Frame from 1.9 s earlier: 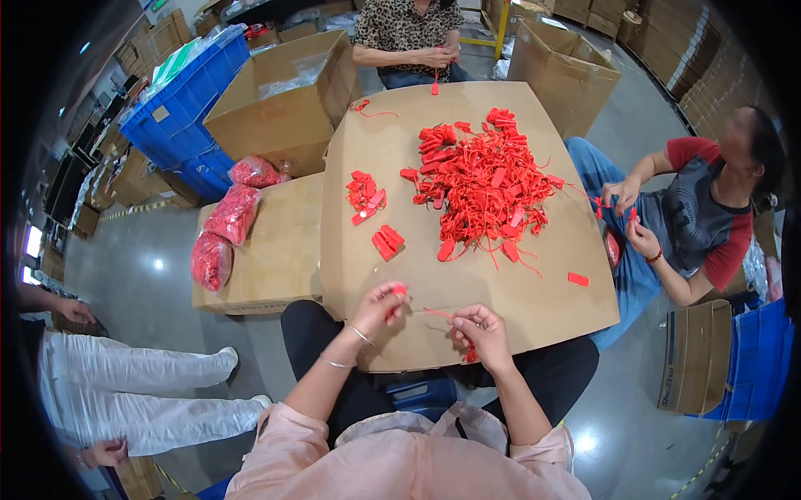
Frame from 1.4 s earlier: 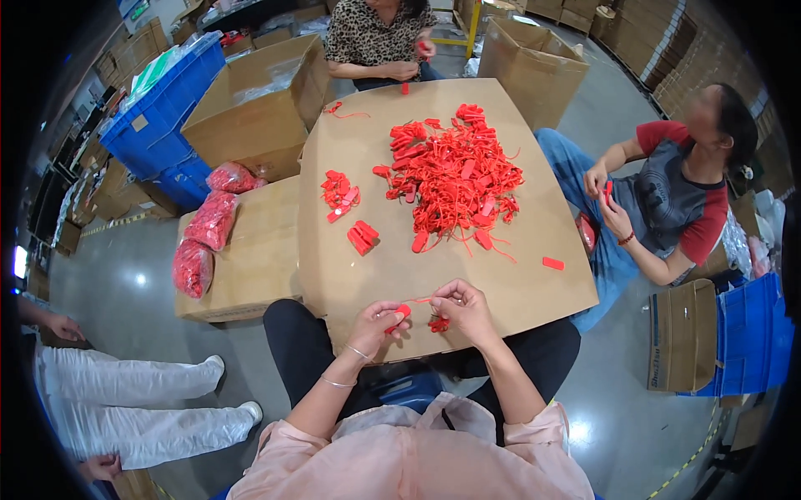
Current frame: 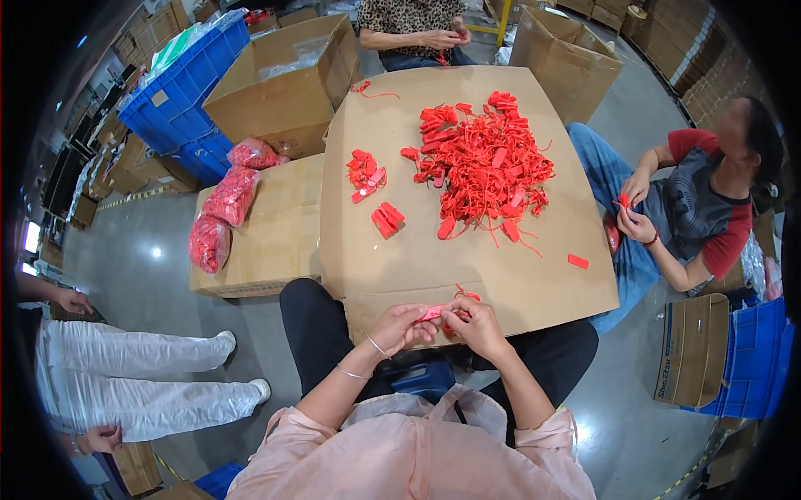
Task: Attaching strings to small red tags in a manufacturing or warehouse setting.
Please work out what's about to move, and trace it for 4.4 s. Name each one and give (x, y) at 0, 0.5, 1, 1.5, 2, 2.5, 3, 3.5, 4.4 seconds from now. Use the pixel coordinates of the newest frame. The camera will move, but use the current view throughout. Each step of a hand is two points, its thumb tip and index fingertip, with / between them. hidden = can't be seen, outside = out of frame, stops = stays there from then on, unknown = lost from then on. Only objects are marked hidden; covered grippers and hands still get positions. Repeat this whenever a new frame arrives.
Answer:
red plastic clip tag: (431, 312) (429, 317) (428, 313) (432, 312) (453, 302) (452, 279) (466, 307) (447, 263) (439, 290)
red string with end piece: (449, 325) (450, 322) (447, 322) (455, 315) (464, 308) (421, 304) (443, 315) (430, 294) (434, 296)
left hand: (423, 307)/(437, 314) (425, 309)/(439, 317) (431, 314)/(444, 313) (435, 316)/(444, 309) (454, 285)/(460, 280) (436, 272)/(428, 276) (450, 289)/(449, 296) (433, 253)/(441, 258) (441, 260)/(442, 265)
right hand: (445, 314)/(446, 315) (445, 315)/(449, 312) (441, 319)/(441, 313) (443, 324)/(448, 318) (474, 282)/(466, 284) (476, 280)/(480, 278) (467, 281)/(465, 280) (453, 273)/(447, 278) (455, 284)/(462, 277)

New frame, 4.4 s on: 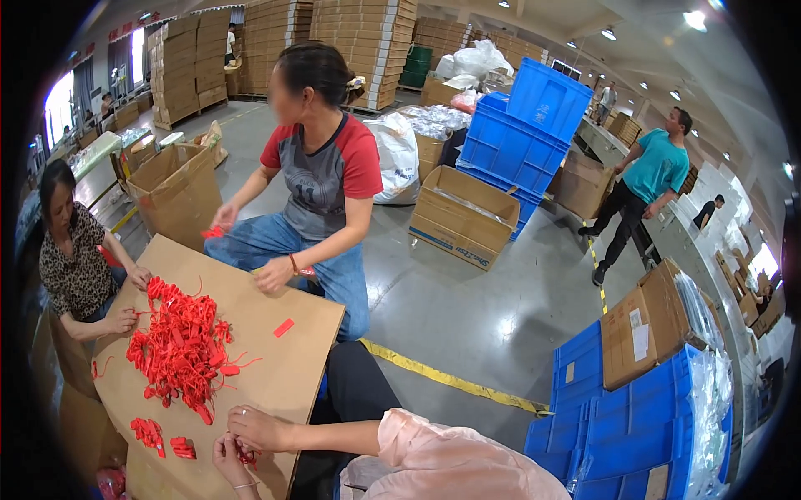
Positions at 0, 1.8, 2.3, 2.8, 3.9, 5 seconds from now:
red plastic clip tag: (244, 452) (245, 458) (252, 463) (254, 455) (258, 461) (260, 467)
red string with end piece: (248, 459) (253, 461) (256, 458) (261, 449) stops
left hand: (225, 435)/(230, 437) (236, 450)/(238, 452) (240, 453)/(245, 455) (251, 453)/(251, 450) (241, 453)/(249, 451) (248, 460)/(250, 459)
right hand: (241, 441)/(237, 434) (240, 445)/(238, 444) (242, 447)/(245, 450) (243, 442)/(243, 446) (252, 443)/(249, 446) (252, 443)/(251, 439)

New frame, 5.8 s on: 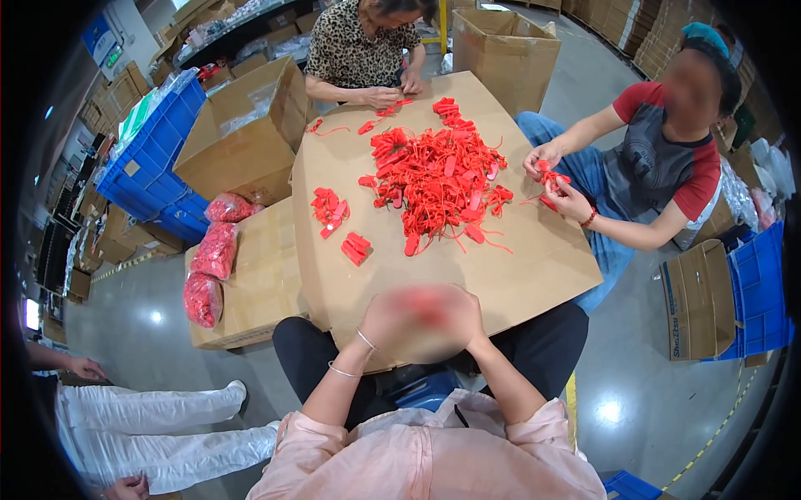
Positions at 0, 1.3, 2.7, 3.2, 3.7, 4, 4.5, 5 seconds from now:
red plastic clip tag: (422, 306) (394, 324) (333, 224) stops
red string with end piece: hidden (415, 329) (330, 230) hidden hidden hidden hidden hidden
stack of red clip tags: (357, 247) (357, 247) (357, 247) (357, 247) (357, 247) (357, 247) (368, 279) (375, 298)
red clip with attached string: hidden hidden hidden (408, 210) (409, 223) (401, 215) (422, 266) (408, 276)
red string with end piece: hidden hidden hidden hidden hidden (511, 236) (454, 271) (458, 311)
left hand: (415, 300)/(414, 287) (404, 329)/(406, 325) (336, 233)/(325, 221) (394, 221)/(396, 202) (409, 233)/(412, 219) (398, 214)/(405, 203) (416, 260)/(422, 254) (382, 286)/(384, 272)
right hand: (432, 298)/(429, 294) (422, 316)/(421, 310) (399, 229)/(400, 206) (482, 264)/(482, 258) (461, 266)/(457, 254) (500, 227)/(500, 220) (459, 274)/(453, 267) (461, 309)/(452, 300)

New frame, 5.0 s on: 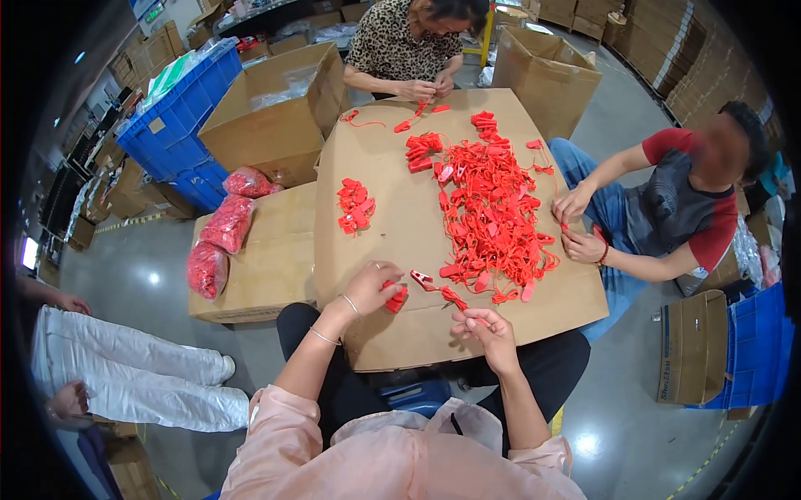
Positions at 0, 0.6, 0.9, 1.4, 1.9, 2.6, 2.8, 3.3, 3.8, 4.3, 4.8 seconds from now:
red plastic clip tag: hidden (390, 294) (379, 279) (415, 316) (418, 322) (418, 325) (417, 325) (419, 328) stops
red string with end piece: (469, 322) (449, 311) (439, 315) (435, 332) (440, 326) (437, 328) stops
left hand: (397, 286)/(400, 272) (388, 298)/(387, 287) (379, 284)/(376, 279) (405, 314)/(413, 307) (410, 319)/(417, 313) (414, 323)/(421, 317) (415, 324)/(422, 318) (420, 325)/(422, 323) stops
right hand: (473, 321)/(466, 310) (446, 316)/(445, 311) (439, 317)/(440, 314) (435, 320)/(432, 320) (434, 322)/(437, 319) (432, 327)/(435, 324) stops

